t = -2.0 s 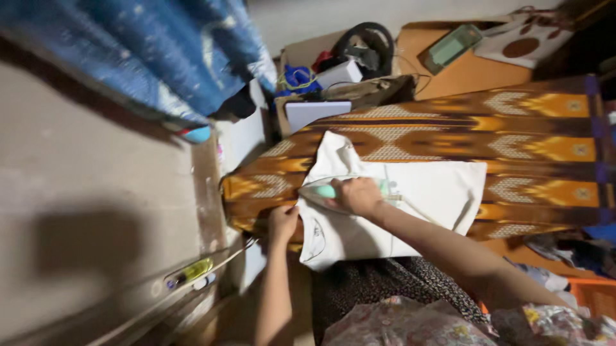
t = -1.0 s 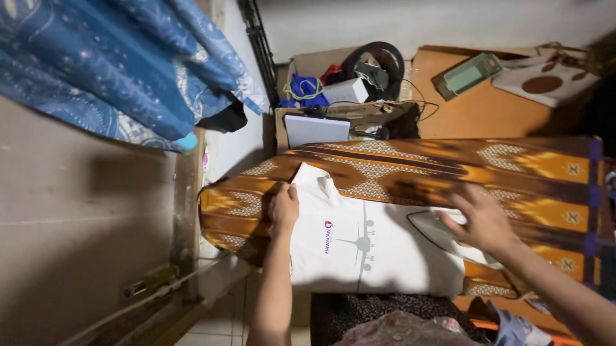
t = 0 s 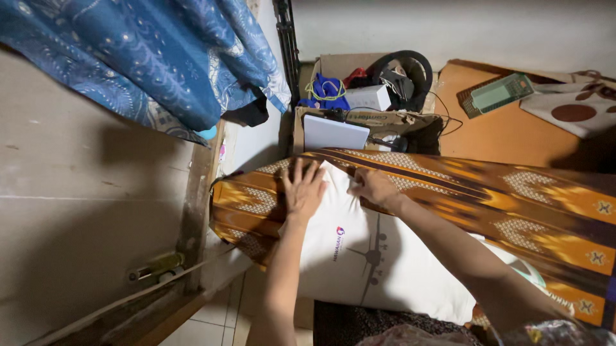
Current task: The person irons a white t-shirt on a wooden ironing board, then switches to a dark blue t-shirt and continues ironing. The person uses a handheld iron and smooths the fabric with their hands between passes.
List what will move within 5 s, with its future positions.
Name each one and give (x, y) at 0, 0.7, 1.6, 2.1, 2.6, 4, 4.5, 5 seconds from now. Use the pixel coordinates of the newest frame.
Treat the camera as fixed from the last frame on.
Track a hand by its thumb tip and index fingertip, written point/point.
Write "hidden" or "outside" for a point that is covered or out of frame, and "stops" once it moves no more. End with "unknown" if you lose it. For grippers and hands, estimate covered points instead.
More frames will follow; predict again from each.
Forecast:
white t-shirt with airplane print: (375, 259) (370, 260) (367, 266) (373, 258) (378, 261) (363, 266) (381, 284) outside
mint green and white iron: (510, 267) (466, 284) (293, 224) (285, 225) (320, 232) (451, 278) (554, 301) (554, 301)
left hand: (327, 181)/(324, 166) (298, 190)/(293, 195) (295, 211)/(293, 215) (295, 223)/(292, 220) (297, 222)/(293, 223) (302, 207)/(290, 202) (324, 249)/(311, 247) outside
right hand: (349, 194)/(358, 184) (467, 270)/(476, 252) (317, 184)/(333, 180) (302, 194)/(317, 189) (334, 203)/(350, 196) (436, 272)/(453, 262) (526, 288)/(544, 256) (486, 338)/(473, 315)

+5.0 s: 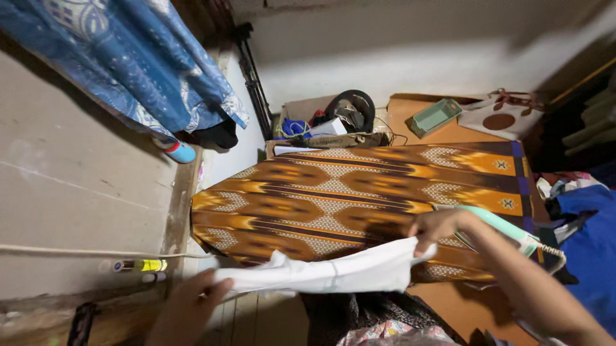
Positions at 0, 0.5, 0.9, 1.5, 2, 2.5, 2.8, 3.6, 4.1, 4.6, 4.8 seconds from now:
white t-shirt with airplane print: (327, 273) (346, 134) (362, 135) (349, 186) (347, 190) (345, 189) (345, 189) (351, 189) stops
mint green and white iron: (493, 233) (493, 233) (493, 233) (493, 233) (493, 233) (493, 233) (475, 226) (307, 247) (313, 246) (290, 239) (294, 249)
left hand: (229, 282)/(217, 273) (216, 88)/(222, 84) (266, 170)/(267, 169) (280, 214)/(270, 205) (268, 248)/(273, 249) (327, 276)/(319, 246) (266, 215)/(259, 210) (275, 200)/(273, 201) (272, 199)/(273, 200) (275, 200)/(275, 201) (276, 202)/(275, 207)
right hand: (419, 257)/(412, 248) (505, 65)/(497, 64) (464, 186)/(463, 173) (416, 252)/(413, 242) (415, 254)/(408, 239) (466, 217)/(490, 202) (469, 220)/(486, 213) (289, 243)/(301, 237) (296, 239)/(310, 238) (271, 234)/(284, 231) (276, 250)/(290, 244)

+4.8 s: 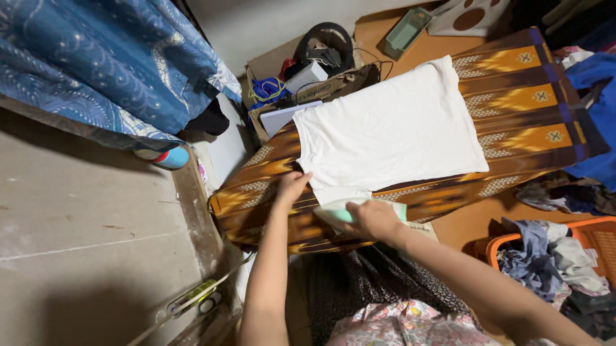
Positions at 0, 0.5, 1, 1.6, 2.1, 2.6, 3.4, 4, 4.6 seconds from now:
white t-shirt with airplane print: (390, 133) (385, 135) (394, 123) (388, 133) (391, 126) (390, 118) (385, 134) (403, 114) (403, 114)
mint green and white iron: (359, 216) (434, 160) (345, 163) (447, 152) (336, 124) (356, 141) (398, 108) (465, 148) (410, 161)
left hand: (311, 175)/(309, 180) (313, 186)/(310, 189) (310, 192)/(303, 194) (298, 164)/(295, 166) (296, 164)/(294, 167) (298, 165)/(295, 168) (296, 165)/(293, 168) (379, 193)/(362, 193) (361, 200)/(360, 197)
right hand: (345, 224)/(354, 212) (426, 159)/(430, 146) (327, 169)/(334, 160) (442, 156)/(439, 138) (320, 125)/(326, 117) (344, 142)/(351, 134) (389, 102)/(403, 96) (459, 147)/(467, 136) (393, 174)/(404, 165)

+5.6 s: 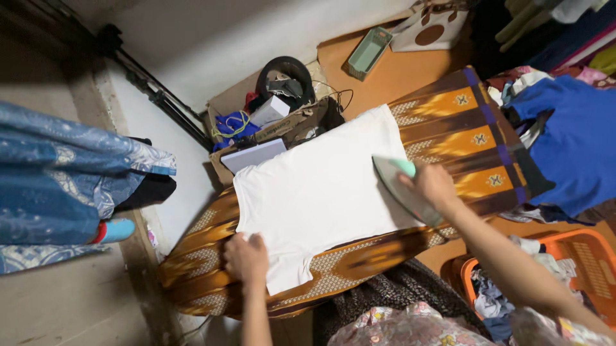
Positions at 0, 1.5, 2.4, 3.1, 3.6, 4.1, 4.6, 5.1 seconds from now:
white t-shirt with airplane print: (320, 190) (319, 226) (334, 248) (330, 242) (330, 242) (323, 241) (331, 237) (330, 248)
mint green and white iron: (406, 188) (452, 160) (452, 160) (421, 199) (278, 267) (279, 290) (271, 269) (298, 228)
left hand: (258, 236)/(241, 236) (213, 264)/(214, 278) (259, 270)/(260, 274) (250, 262)/(242, 259) (255, 265)/(245, 263) (264, 282)/(262, 284) (265, 282)/(262, 284) (242, 238)/(232, 240)
right hand: (400, 177)/(415, 171) (436, 192)/(444, 180) (460, 205)/(468, 200) (426, 195)/(420, 180) (276, 264)/(281, 247) (285, 288)/(288, 274) (268, 265)/(271, 250) (294, 235)/(296, 216)

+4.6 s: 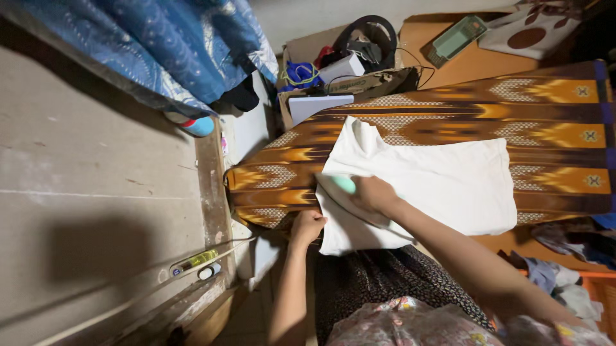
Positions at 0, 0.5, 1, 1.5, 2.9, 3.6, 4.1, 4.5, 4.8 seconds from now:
mint green and white iron: (356, 199) (398, 166) (455, 180) (496, 193) (464, 160) (367, 130) (354, 138) (344, 139) (367, 130)
left hand: (327, 218)/(321, 221) (321, 168)/(307, 169) (327, 155)/(321, 160) (398, 156)/(391, 142) (325, 153)/(321, 156) (329, 161)/(325, 170) (333, 180)/(330, 186) (334, 189)/(328, 198) (329, 177)/(327, 189)
right hand: (350, 197)/(353, 185) (388, 174)/(389, 158) (446, 191)/(443, 171) (483, 208)/(476, 186) (459, 172)/(457, 155) (354, 132)/(356, 120) (347, 152)/(345, 141) (325, 145)/(335, 134) (361, 127)/(361, 121)

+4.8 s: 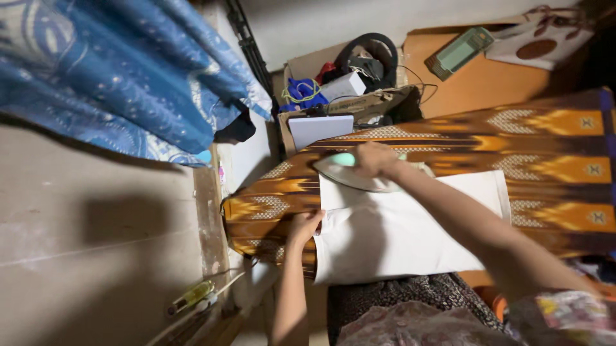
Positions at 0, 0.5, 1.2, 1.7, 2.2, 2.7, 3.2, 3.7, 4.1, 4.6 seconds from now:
white t-shirt with airplane print: (404, 231) (400, 234) (400, 232) (434, 228) (419, 228) (445, 251) outside outside outside outside
mint green and white iron: (358, 170) (456, 213) (464, 200) (577, 202) (580, 182) stops
left hand: (322, 212)/(321, 222) (318, 202)/(315, 203) (324, 200)/(319, 201) (407, 189)/(395, 173) (491, 203)/(481, 178) (588, 292)/(578, 284) outside outside outside outside
right hand: (351, 169)/(352, 161) (457, 221)/(452, 198) (462, 199)/(463, 182) (581, 195)/(586, 189) (547, 229)/(573, 193) (508, 308)/(498, 282) outside outside outside outside

